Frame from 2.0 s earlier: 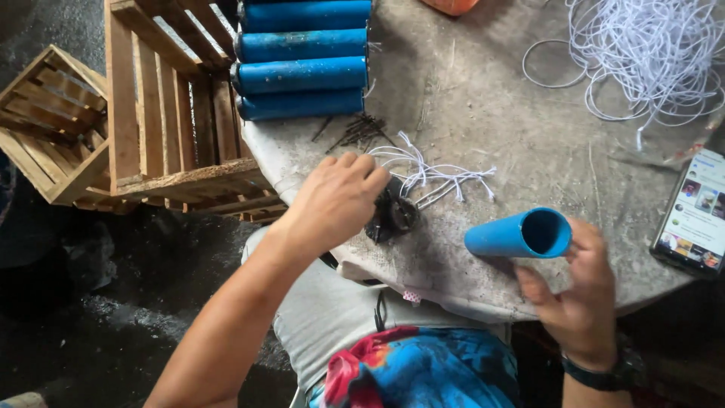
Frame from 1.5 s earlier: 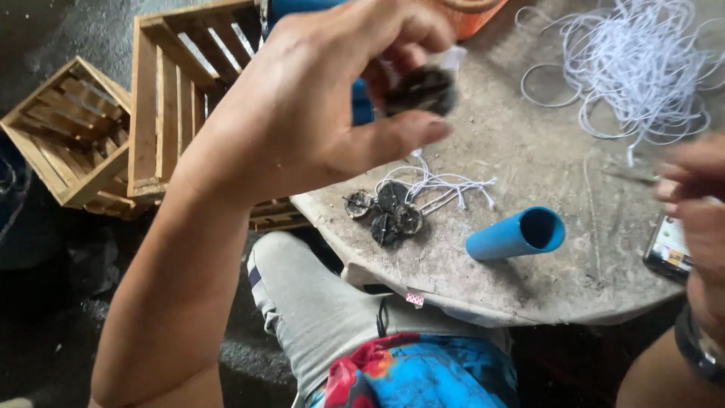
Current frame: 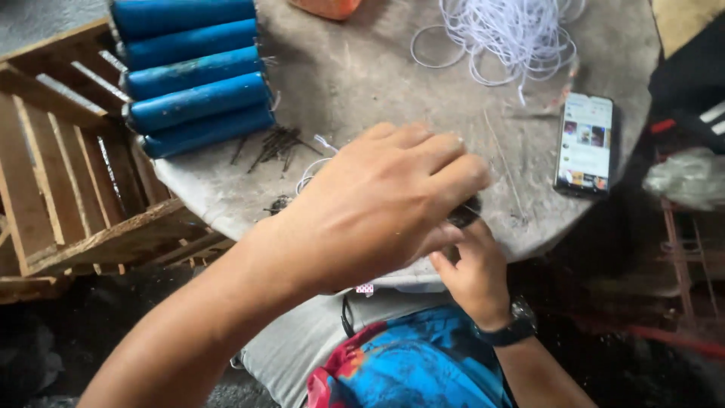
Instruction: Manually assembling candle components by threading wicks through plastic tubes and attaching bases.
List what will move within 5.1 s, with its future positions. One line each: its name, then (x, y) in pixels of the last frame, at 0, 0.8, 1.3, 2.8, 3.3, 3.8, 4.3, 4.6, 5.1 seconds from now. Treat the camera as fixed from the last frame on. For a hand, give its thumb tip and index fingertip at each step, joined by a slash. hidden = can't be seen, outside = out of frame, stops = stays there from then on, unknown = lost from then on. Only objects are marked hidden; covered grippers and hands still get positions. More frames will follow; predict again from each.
blue plastic tube: hidden hidden hidden (427, 188) (531, 139) (483, 175) (426, 247) (419, 221) (411, 194)
round black base cap with white wick: (462, 212) (466, 211) (451, 126) (460, 160) (593, 53) (490, 119) (436, 163) (405, 189) (354, 232)
left hand: (459, 242)/(460, 189) (466, 235)/(473, 187) (453, 214)/(454, 108) (457, 235)/(455, 132) (386, 240)/(409, 222) (410, 214)/(420, 207) (414, 207)/(409, 202) (419, 164)/(423, 168) (301, 105)/(292, 97)
right hand: (435, 248)/(441, 223) (447, 237)/(452, 218) (495, 204)/(500, 206) (453, 203)/(484, 160) (589, 97)/(552, 93) (510, 154)/(480, 145) (482, 240)/(472, 213) (457, 188)/(479, 182) (455, 188)/(462, 182)

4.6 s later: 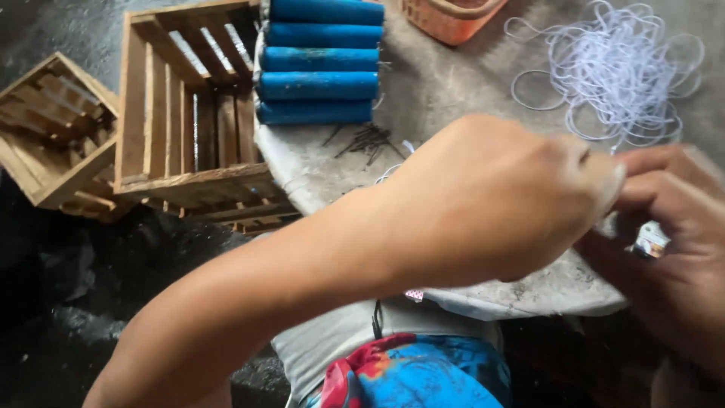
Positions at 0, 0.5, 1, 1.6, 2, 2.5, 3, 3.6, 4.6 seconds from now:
blue plastic tube: (537, 243) (514, 219) (534, 237) (542, 241) (547, 239) (551, 240) (548, 238) (551, 236) (559, 240)
round black base cap with white wick: (510, 214) (452, 239) (477, 243) (500, 242) hidden hidden hidden hidden hidden
thin rusty metal pin: hidden hidden hidden hidden (563, 231) (579, 242) (578, 243) (585, 243) hidden
left hand: (577, 191)/(570, 195) (446, 115)/(438, 106) (351, 151)/(346, 155) (375, 157)/(375, 165) (550, 244)/(528, 237) (577, 258)/(547, 263) (583, 260)/(556, 268) (588, 261)/(561, 267) (566, 242)/(542, 254)
right hand: (570, 225)/(596, 225) (562, 225)/(571, 222) (576, 251)/(581, 245) (585, 234)/(581, 229) (586, 239)/(584, 239) (589, 239)/(598, 247) (591, 241)/(603, 249) (591, 235)/(599, 250) (593, 232)/(594, 242)

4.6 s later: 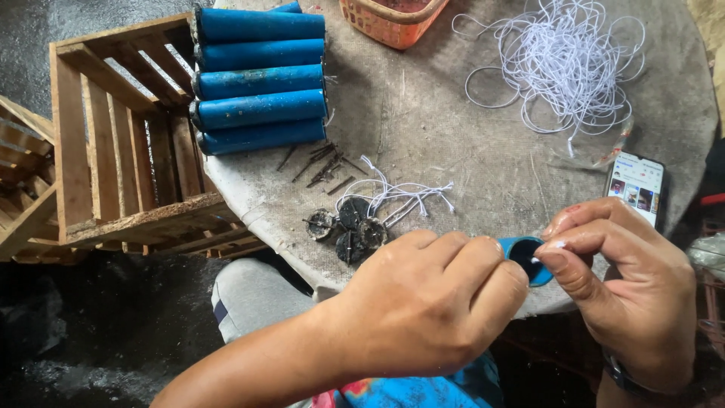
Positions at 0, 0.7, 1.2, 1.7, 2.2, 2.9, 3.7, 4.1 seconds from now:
blue plastic tube: (515, 256) (518, 256) (519, 257) (521, 261) (499, 270) (495, 274) (483, 259) (487, 248)
thin rusty metal pin: hidden hidden hidden hidden (502, 285) (503, 283) (501, 271) (512, 266)
left hand: (512, 276)/(491, 286) (506, 276)/(488, 290) (510, 274)/(489, 289) (507, 287)/(484, 277) (485, 315)/(487, 341) (490, 298)/(491, 330) (494, 288)/(466, 320) (504, 287)/(482, 316)
right hand: (546, 247)/(550, 254) (548, 245)/(550, 257) (547, 245)/(549, 256) (540, 247)/(544, 260) (528, 259)/(528, 274) (530, 271)/(514, 278) (512, 290)/(516, 259) (521, 276)/(531, 243)

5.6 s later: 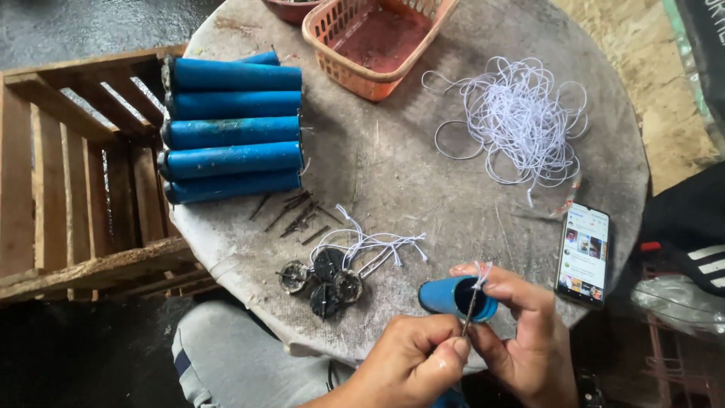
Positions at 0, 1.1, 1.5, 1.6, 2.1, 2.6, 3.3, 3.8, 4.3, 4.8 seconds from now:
blue plastic tube: (455, 297) (439, 305) (439, 292) (439, 293) (436, 298) (453, 304) (468, 320) (459, 318) (458, 320) (427, 318)
round black base cap with white wick: (421, 297) hidden hidden hidden hidden hidden hidden hidden hidden (400, 293)
thin rusty metal pin: (470, 308) (438, 313) (436, 315) (435, 315) (443, 316) (472, 331) (481, 348) (475, 338) (464, 337) (440, 341)
left hand: (464, 345)/(440, 369) (425, 356)/(409, 378) (436, 347)/(435, 365) (438, 344)/(441, 364) (443, 359)/(460, 365) (468, 380)/(444, 299) (494, 398)/(483, 281) (482, 385)/(471, 285) (470, 386)/(455, 287) (439, 391)/(423, 372)
right hand: (474, 329)/(491, 291) (434, 331)/(434, 280) (440, 323)/(431, 288) (431, 310)/(438, 274) (435, 335)/(452, 281) (444, 334)/(472, 283) (489, 305)/(489, 301) (487, 303)/(484, 300) (452, 341)/(463, 280) (421, 344)/(449, 304)

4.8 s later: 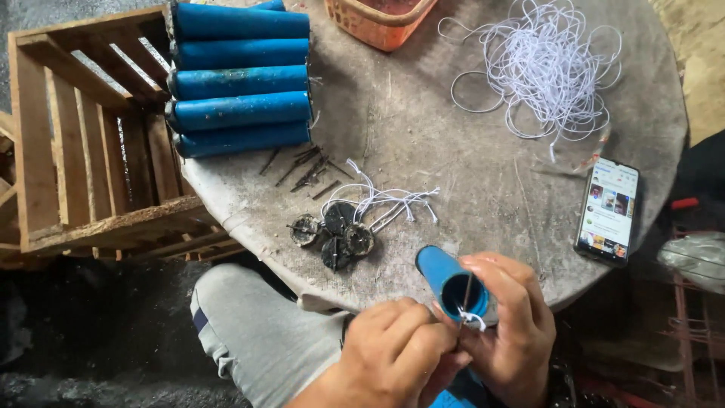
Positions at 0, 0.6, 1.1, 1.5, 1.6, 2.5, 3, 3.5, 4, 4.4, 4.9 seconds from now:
blue plastic tube: (451, 282) (453, 280) (453, 283) (449, 288) (450, 287) (484, 242) (508, 264) (501, 264) (457, 250) (459, 241) hidden
round black base cap with white wick: (421, 256) (421, 256) (420, 254) (420, 253) (419, 252) (404, 270) (395, 282) (399, 293) (425, 267) (489, 251) (470, 264)
thin rusty metal pin: (466, 304) (466, 302) (460, 299) (461, 298) (463, 301) (571, 222) (620, 257) hidden hidden hidden hidden
left hand: (465, 353)/(447, 335) (447, 341)/(443, 338) (436, 335)/(431, 340) (438, 333)/(434, 341) (443, 338)/(435, 341) (417, 295)/(401, 238) (415, 302)/(401, 254) (421, 315)/(408, 264) (453, 301)/(420, 242) (498, 292)/(468, 224) (456, 285)/(439, 239)
right hand: (444, 308)/(474, 268) (440, 298)/(477, 268) (445, 316)/(473, 265) (439, 332)/(471, 280) (438, 321)/(470, 279) (552, 233)/(535, 223) (550, 281)/(532, 226) (539, 271)/(510, 238) (464, 257)/(423, 288) (509, 275)/(498, 226) (467, 296)/(458, 231)

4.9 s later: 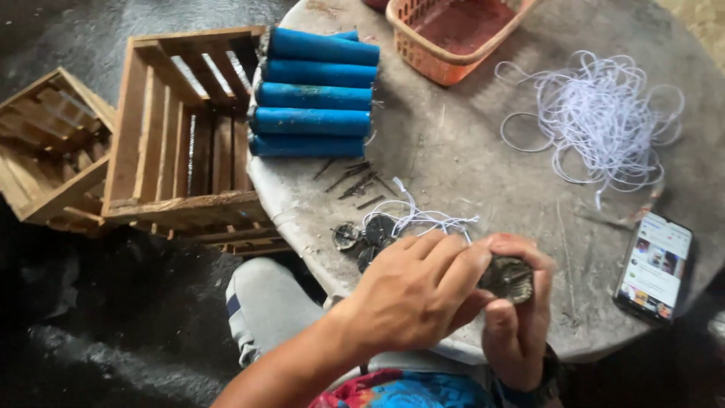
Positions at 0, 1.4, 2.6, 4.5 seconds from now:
blue plastic tube: hidden hidden (481, 249) (273, 135)
round black base cap with white wick: (507, 280) (487, 240) (410, 247) hidden
left hand: (494, 294)/(481, 253) (463, 256)/(457, 225) (415, 267)/(423, 213) (270, 153)/(268, 157)
right hand: (502, 307)/(499, 251) (478, 270)/(482, 221) (419, 264)/(425, 217) unknown

